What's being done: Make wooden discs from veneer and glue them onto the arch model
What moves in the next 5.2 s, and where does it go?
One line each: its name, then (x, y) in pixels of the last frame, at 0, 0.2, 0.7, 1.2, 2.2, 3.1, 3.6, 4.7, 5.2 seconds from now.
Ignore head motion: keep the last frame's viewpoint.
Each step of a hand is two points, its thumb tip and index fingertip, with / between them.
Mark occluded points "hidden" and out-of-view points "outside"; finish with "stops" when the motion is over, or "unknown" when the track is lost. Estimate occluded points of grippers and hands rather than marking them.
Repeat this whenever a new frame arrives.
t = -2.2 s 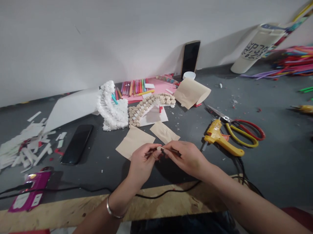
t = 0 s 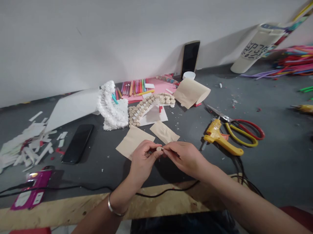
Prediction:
left hand: (162, 151)/(162, 149) (165, 153)/(160, 153) (163, 152)/(162, 149) (161, 150)/(162, 148) (162, 151)/(164, 146) (160, 150)/(160, 146) (160, 149)/(159, 147) (158, 145)/(159, 143) (160, 147)/(160, 146)
right hand: (165, 150)/(165, 156) (165, 151)/(164, 158) (165, 148)/(164, 153) (164, 149)/(165, 154) (165, 149)/(165, 157) (162, 149)/(162, 154) (181, 142)/(180, 140) (243, 131)/(241, 128) (223, 140)/(223, 135)

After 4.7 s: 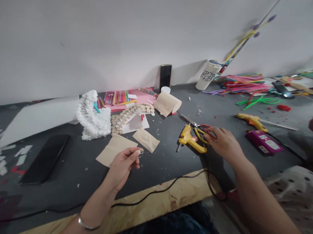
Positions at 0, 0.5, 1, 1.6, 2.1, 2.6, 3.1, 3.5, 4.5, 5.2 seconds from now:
yellow hot glue gun: (188, 138) (188, 137) (171, 164) (159, 174) (160, 172) (162, 171) (177, 146) stops
left hand: (141, 151)/(141, 150) (142, 153)/(143, 152) (139, 153)/(140, 151) (140, 154)/(141, 153) (139, 153)/(141, 152) (139, 153)/(140, 152) (141, 153)/(142, 153) (143, 155)/(144, 155) stops
right hand: (206, 135)/(205, 133) (194, 144)/(194, 139) (165, 170)/(167, 174) (156, 175)/(165, 179) (156, 173)/(167, 179) (158, 172)/(168, 178) (175, 154)/(183, 150) (169, 150)/(161, 147) (156, 157)/(145, 159) (155, 160)/(145, 161)

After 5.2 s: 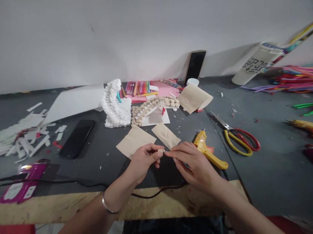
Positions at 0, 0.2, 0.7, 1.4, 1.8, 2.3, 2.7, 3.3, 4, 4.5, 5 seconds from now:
small rolled beige veneer disc: (161, 151) (161, 150) (162, 150) (161, 150) (162, 149) (161, 149) (161, 149) (161, 149) (158, 144) (156, 142) (155, 143)
yellow hot glue gun: (204, 146) (204, 146) (204, 146) (204, 146) (204, 146) (204, 146) (204, 146) (204, 146) (203, 148) (217, 148) (200, 158)
left hand: (165, 151)/(163, 151) (165, 151)/(163, 150) (164, 150)/(163, 150) (165, 150)/(164, 150) (164, 149)/(163, 149) (164, 149)/(163, 149) (164, 149)/(163, 148) (165, 151)/(162, 148) (158, 145)/(157, 144) (153, 143)/(156, 143) (153, 143)/(154, 145)
right hand: (176, 157)/(165, 156) (177, 156)/(165, 155) (178, 154)/(166, 151) (177, 156)/(164, 153) (177, 156)/(163, 152) (176, 155)/(164, 152) (175, 156)/(163, 153) (183, 156)/(169, 150) (209, 156)/(208, 147) (216, 158)/(199, 153) unknown

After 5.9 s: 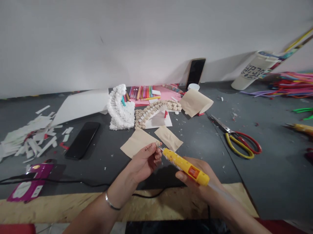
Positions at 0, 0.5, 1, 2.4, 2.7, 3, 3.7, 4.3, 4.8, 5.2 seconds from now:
small rolled beige veneer disc: (158, 145) (159, 144) (157, 143) (152, 138) (152, 138) (154, 141) (153, 129) (148, 126) stops
yellow hot glue gun: (187, 167) (189, 166) (196, 168) (199, 139) stops
square beige veneer sheet: (137, 143) (137, 143) (137, 143) (137, 143) (137, 143) (137, 143) (137, 143) (142, 147) stops
left hand: (157, 144)/(160, 145) (157, 145)/(159, 147) (156, 143)/(158, 144) (148, 144)/(151, 131) (150, 142)/(153, 130) (150, 141)/(152, 130) (136, 132)/(138, 126) (135, 136)/(136, 131) stops
right hand: (175, 170)/(189, 178) (175, 168)/(190, 176) (180, 168)/(193, 175) (159, 137)/(155, 141) (159, 138)/(156, 140) (159, 140)/(156, 141) (155, 129)/(154, 128) (149, 126)/(149, 124) stops

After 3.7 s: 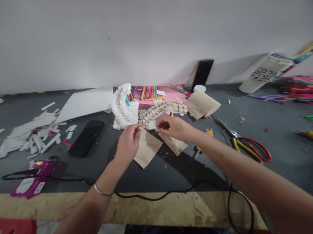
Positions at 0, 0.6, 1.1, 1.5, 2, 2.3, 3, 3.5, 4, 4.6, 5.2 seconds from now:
small rolled beige veneer disc: (157, 130) (152, 127) (150, 128) (150, 127) (150, 127) (151, 126) (150, 127) (151, 126) (151, 126) (150, 126) hidden
square beige veneer sheet: (146, 148) (146, 148) (147, 148) (147, 148) (147, 148) (147, 148) (147, 148) (147, 148) (147, 148) (147, 148) (148, 156)
left hand: (140, 133)/(142, 126) (138, 136)/(140, 131) (139, 136)/(141, 130) (139, 136)/(141, 129) (140, 137)/(141, 130) (140, 137)/(141, 130) (140, 136)/(141, 130) (140, 136)/(140, 128) (141, 135)/(140, 128) (141, 136)/(140, 128) (145, 144)/(146, 137)
right hand: (159, 131)/(158, 129) (153, 127)/(153, 125) (152, 127)/(152, 126) (152, 127)/(152, 126) (152, 127)/(152, 125) (152, 127)/(153, 126) (153, 127)/(152, 126) (154, 126)/(153, 126) (153, 126)/(152, 127) (153, 126)/(152, 126) (160, 132)/(159, 133)

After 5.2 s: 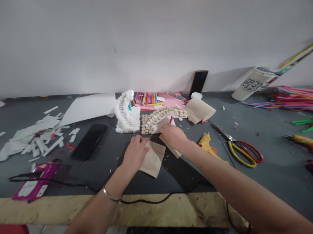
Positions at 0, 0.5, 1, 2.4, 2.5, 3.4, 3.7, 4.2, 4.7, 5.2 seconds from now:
yellow hot glue gun: (206, 144) (206, 144) (206, 144) (206, 144) (206, 144) (208, 144) (209, 140) (215, 143) stops
narrow beige veneer strip: (173, 149) (173, 149) (173, 149) (181, 144) (180, 144) (177, 143) (176, 149) (192, 162) (187, 171) (187, 174)
left hand: (147, 147)/(148, 140) (142, 148)/(146, 143) (147, 137)/(153, 129) (183, 155)/(180, 153) (182, 153)/(180, 152) (179, 146)/(179, 148) (181, 148)/(177, 147) (192, 164)/(189, 166) (177, 172)/(178, 173) (177, 175)/(178, 176)
right hand: (162, 135)/(160, 136) (168, 138)/(163, 134) (168, 140)/(162, 133) (231, 131)/(229, 137) (232, 131)/(229, 139) (213, 156)/(214, 150) (220, 148)/(219, 144) (205, 167)/(197, 160) (212, 170)/(204, 173) (209, 176)/(205, 177)

